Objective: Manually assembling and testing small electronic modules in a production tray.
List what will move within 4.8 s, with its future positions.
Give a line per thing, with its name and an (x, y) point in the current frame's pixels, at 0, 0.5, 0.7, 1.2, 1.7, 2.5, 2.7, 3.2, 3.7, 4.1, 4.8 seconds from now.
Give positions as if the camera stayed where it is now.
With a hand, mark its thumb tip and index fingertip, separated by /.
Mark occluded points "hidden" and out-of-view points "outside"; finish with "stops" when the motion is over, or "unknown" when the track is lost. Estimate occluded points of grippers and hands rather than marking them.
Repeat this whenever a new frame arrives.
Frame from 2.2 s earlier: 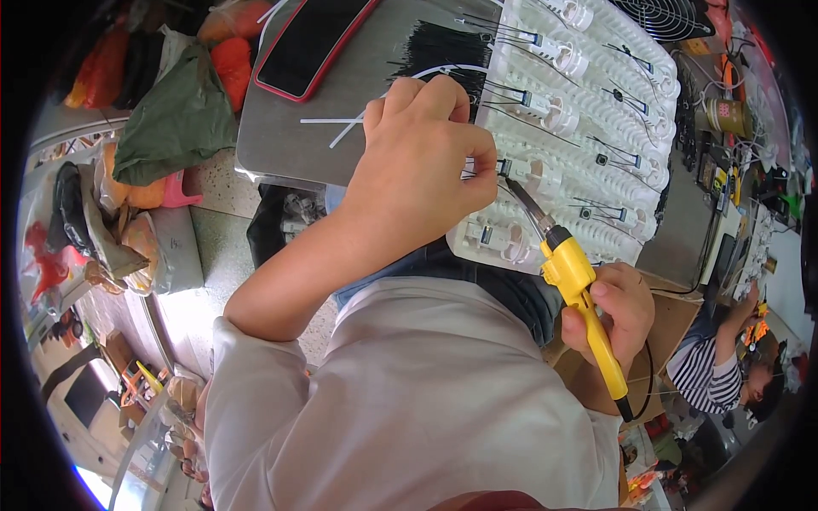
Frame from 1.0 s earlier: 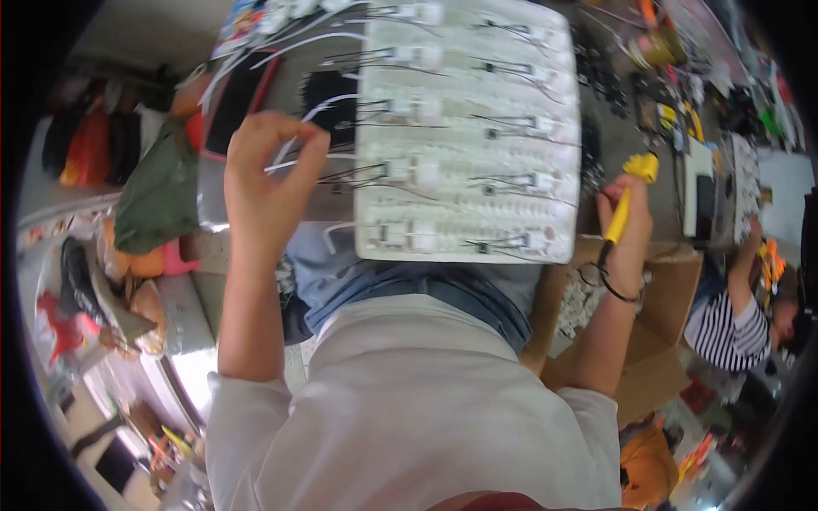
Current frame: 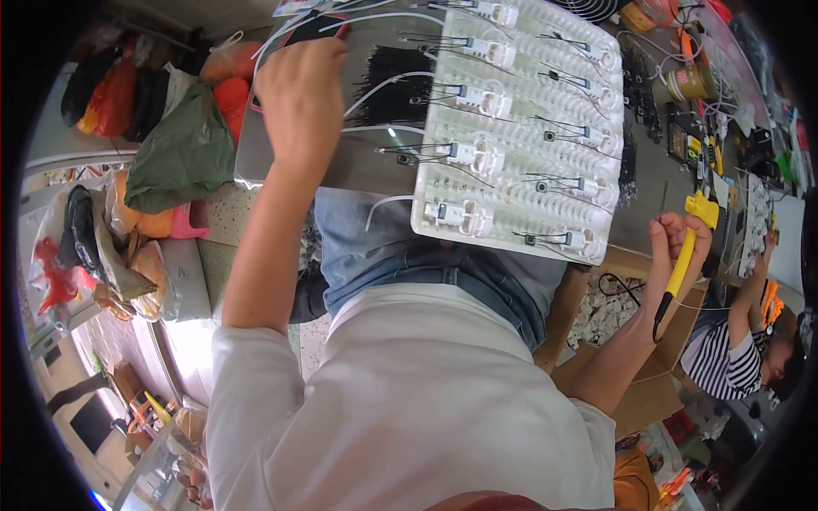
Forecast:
yellow soldering gun: (700, 212) (630, 165) (628, 160) (662, 154) (651, 151) (635, 156) (617, 164) (591, 210) (560, 245) (544, 231) (535, 227)
black wire pair with small LED: (665, 199) (583, 201) (577, 197) (576, 192) (568, 199) (550, 207) (524, 207) (401, 200) stops
left hand: (345, 60)/(342, 51) (541, 204)/(544, 194) (552, 207)/(556, 197) (541, 211)/(543, 204) (533, 214)/(536, 207) (539, 218)/(543, 196) (512, 212)/(512, 203) (418, 205)/(412, 199) stops
right hand: (656, 226)/(682, 215) (569, 218)/(614, 188) (558, 213)/(604, 184) (574, 209)/(629, 176) (574, 204)/(623, 177) (565, 213)/(610, 185) (553, 231)/(591, 193) (622, 314)/(590, 234) (586, 282)/(596, 219) (564, 268)/(575, 207) (561, 270)/(565, 204)

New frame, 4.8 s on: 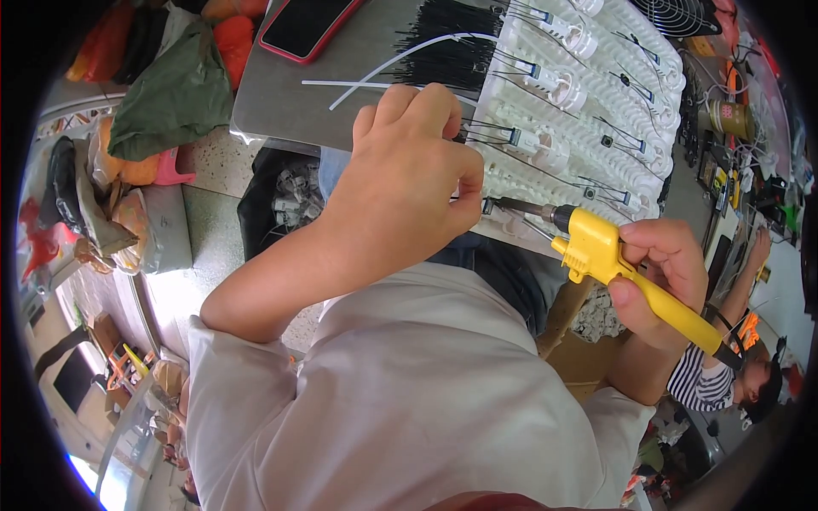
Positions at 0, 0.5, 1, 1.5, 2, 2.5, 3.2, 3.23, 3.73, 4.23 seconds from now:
yellow soldering gun: (593, 248) (747, 244) (713, 135) (729, 185) (704, 264) (704, 317) (677, 232) (676, 230) (614, 195) (618, 186)
black wire pair with small LED: (455, 195) (451, 193) (440, 194) (456, 200) (470, 237) (470, 237) hidden hidden hidden hidden
black wires with push-button switch: hidden hidden hidden hidden (626, 261) (613, 264) (481, 199) (481, 206) (519, 244) (515, 246)
left hand: (458, 193)/(456, 187) (452, 198)/(450, 193) (444, 201)/(445, 194) (455, 199)/(456, 191) (610, 297)/(625, 289) (580, 262)/(592, 251) (466, 204)/(480, 193) (462, 210)/(479, 199) (488, 242)/(499, 235) (507, 255)/(522, 243)
right hand: (610, 300)/(628, 232) (749, 274)/(763, 239) (680, 146)/(695, 141) (687, 186)/(708, 181) (630, 306)/(681, 295) (620, 296)/(664, 329) (595, 260)/(644, 263) (593, 259)/(642, 261) (521, 252)/(565, 234) (531, 250)/(589, 224)

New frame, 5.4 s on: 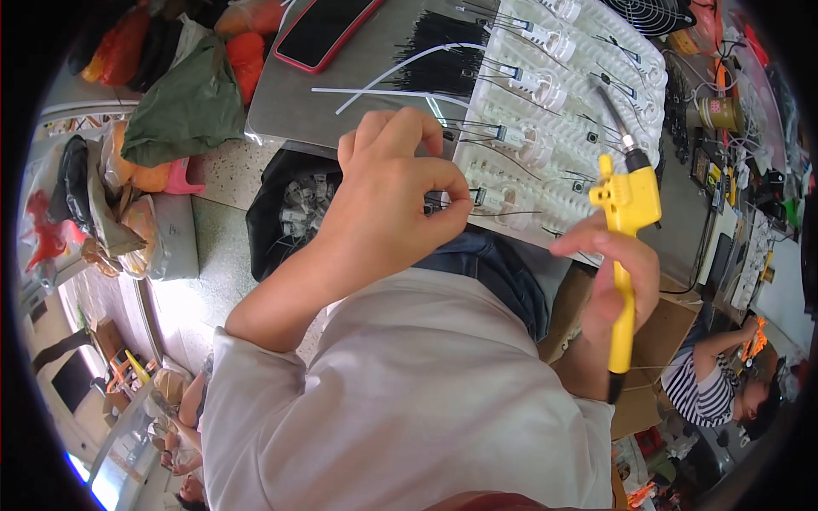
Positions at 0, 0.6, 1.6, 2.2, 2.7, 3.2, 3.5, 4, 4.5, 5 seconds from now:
yellow soldering gun: (628, 202) (584, 261) (535, 284) (588, 284) (685, 283) (722, 186) (717, 173) (723, 181) stops
white plastic module with tube: (502, 203) (502, 203) (502, 203) (502, 203) (502, 203) (502, 203) (513, 205) (508, 183) (520, 163) (519, 170)
black wires with push-button switch: (437, 201) (441, 196) (445, 198) (445, 198) (443, 198) (435, 190) (456, 201) (494, 221) (537, 246) (541, 210)
left hand: (450, 205)/(447, 199) (448, 199)/(444, 196) (447, 201)/(445, 196) (446, 199)/(444, 195) (446, 201)/(444, 195) (440, 202)/(444, 187) (502, 233)/(522, 186) (550, 263)/(553, 188) (541, 185)/(543, 113) (514, 216)/(529, 130)
right hand: (612, 334)/(592, 233) (586, 340)/(584, 282) (546, 342)/(582, 292) (595, 350)/(643, 294) (687, 333)/(726, 290) (723, 234)/(718, 206) (718, 214)/(709, 183) (702, 290)/(702, 244) (542, 265)/(531, 283) (542, 237)/(553, 235)

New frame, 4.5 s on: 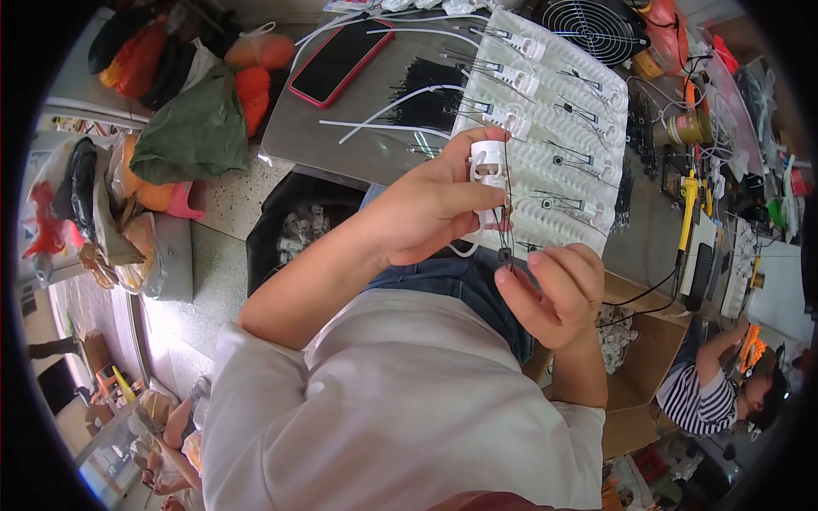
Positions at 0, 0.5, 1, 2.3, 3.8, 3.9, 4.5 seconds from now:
white plastic module with tube: (488, 179) (489, 186) (505, 194) hidden hidden hidden hidden
white plastic module with tube: hidden hidden hidden (481, 212) (420, 204) (402, 207) hidden
black wires with push-button switch: (506, 247) (509, 218) hidden hidden hidden hidden hidden
left hand: (504, 193)/(509, 139) (487, 225)/(497, 154) (498, 243)/(490, 159) (502, 191)/(511, 140) (406, 246)/(391, 167) (387, 248)/(373, 167) (308, 198)/(302, 174)
right hand: (514, 267)/(502, 277) (512, 242)/(518, 236) (522, 234)/(520, 210) (527, 223)/(516, 200) (464, 248)/(447, 207) (468, 244)/(451, 200) (531, 147)/(517, 116)

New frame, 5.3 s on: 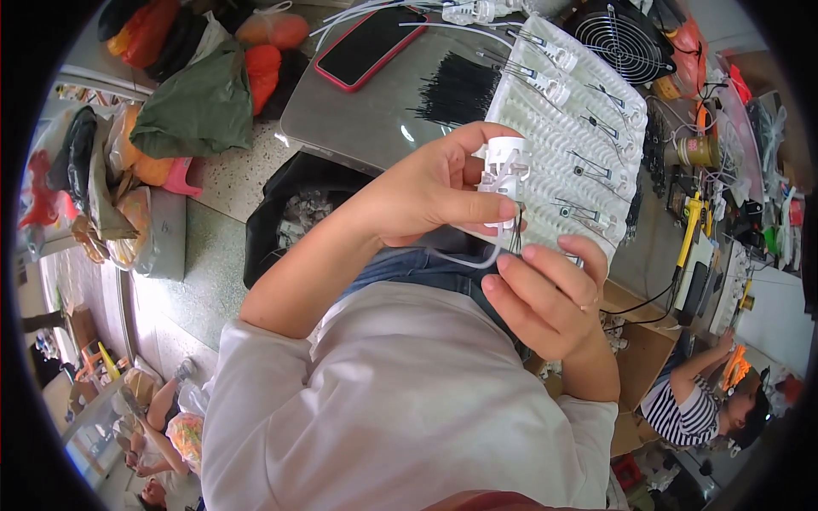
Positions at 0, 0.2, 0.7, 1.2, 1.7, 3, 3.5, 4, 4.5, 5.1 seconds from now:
white plastic module with tube: (505, 172) (490, 179) (509, 187) (437, 179) (286, 215) hidden hidden hidden hidden hidden
white plastic module with tube: (550, 87) (550, 87) (550, 87) (550, 87) (552, 87) (492, 168) (502, 180) (350, 192) (314, 217) hidden
white plastic module with tube: (559, 55) (559, 55) (559, 55) (559, 55) (559, 55) (559, 55) (559, 55) (559, 55) (568, 54) (530, 231)
left hand: (512, 212)/(519, 145) (500, 214)/(502, 141) (496, 234)/(489, 152) (443, 228)/(413, 154) (289, 231)/(277, 205) (499, 203)/(510, 130) (495, 227)/(491, 146) (342, 230)/(353, 152) (314, 231)/(307, 206) (513, 238)/(561, 187)
right hand: (499, 282)/(493, 286) (500, 252)/(503, 249) (524, 221)/(525, 201) (480, 239)/(451, 194) (558, 110)/(562, 75) (512, 261)/(510, 259) (524, 219)/(525, 197) (557, 159)/(558, 116) (568, 69)/(567, 43) (554, 226)/(569, 201)

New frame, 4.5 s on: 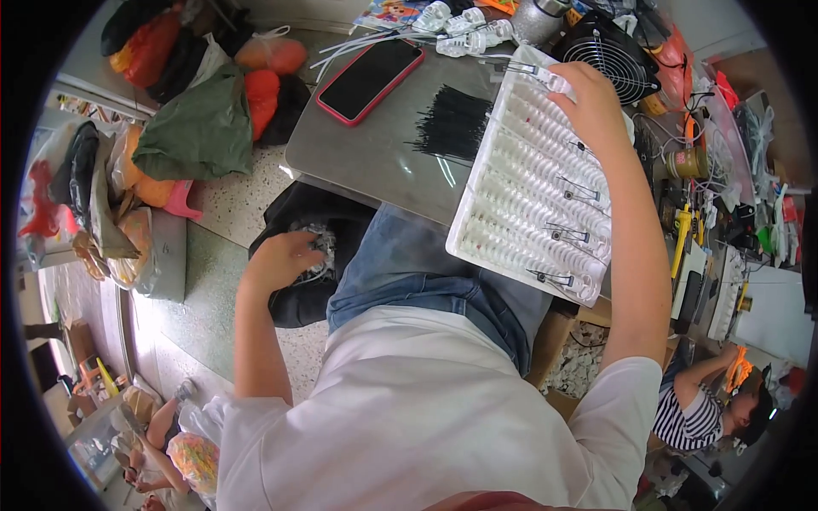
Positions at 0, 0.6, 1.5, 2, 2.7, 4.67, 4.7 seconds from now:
white plastic module with tube: (553, 80) (516, 259) (495, 210) (473, 214) hidden hidden hidden
white plastic module with tube: (614, 133) (614, 133) (614, 133) (614, 133) (626, 128) (543, 229) (542, 229)
left hand: (317, 259)/(310, 235) (502, 265)/(546, 214) (484, 248)/(493, 161) (470, 262)/(457, 182) (294, 199)/(286, 193) (522, 270)/(529, 186) (523, 269)/(529, 185)
right hand: (554, 94)/(552, 69) (542, 250)/(550, 231) (506, 244)/(518, 229) (502, 267)/(489, 242) (627, 141)/(628, 120) (549, 255)/(555, 237) (550, 255)/(555, 237)

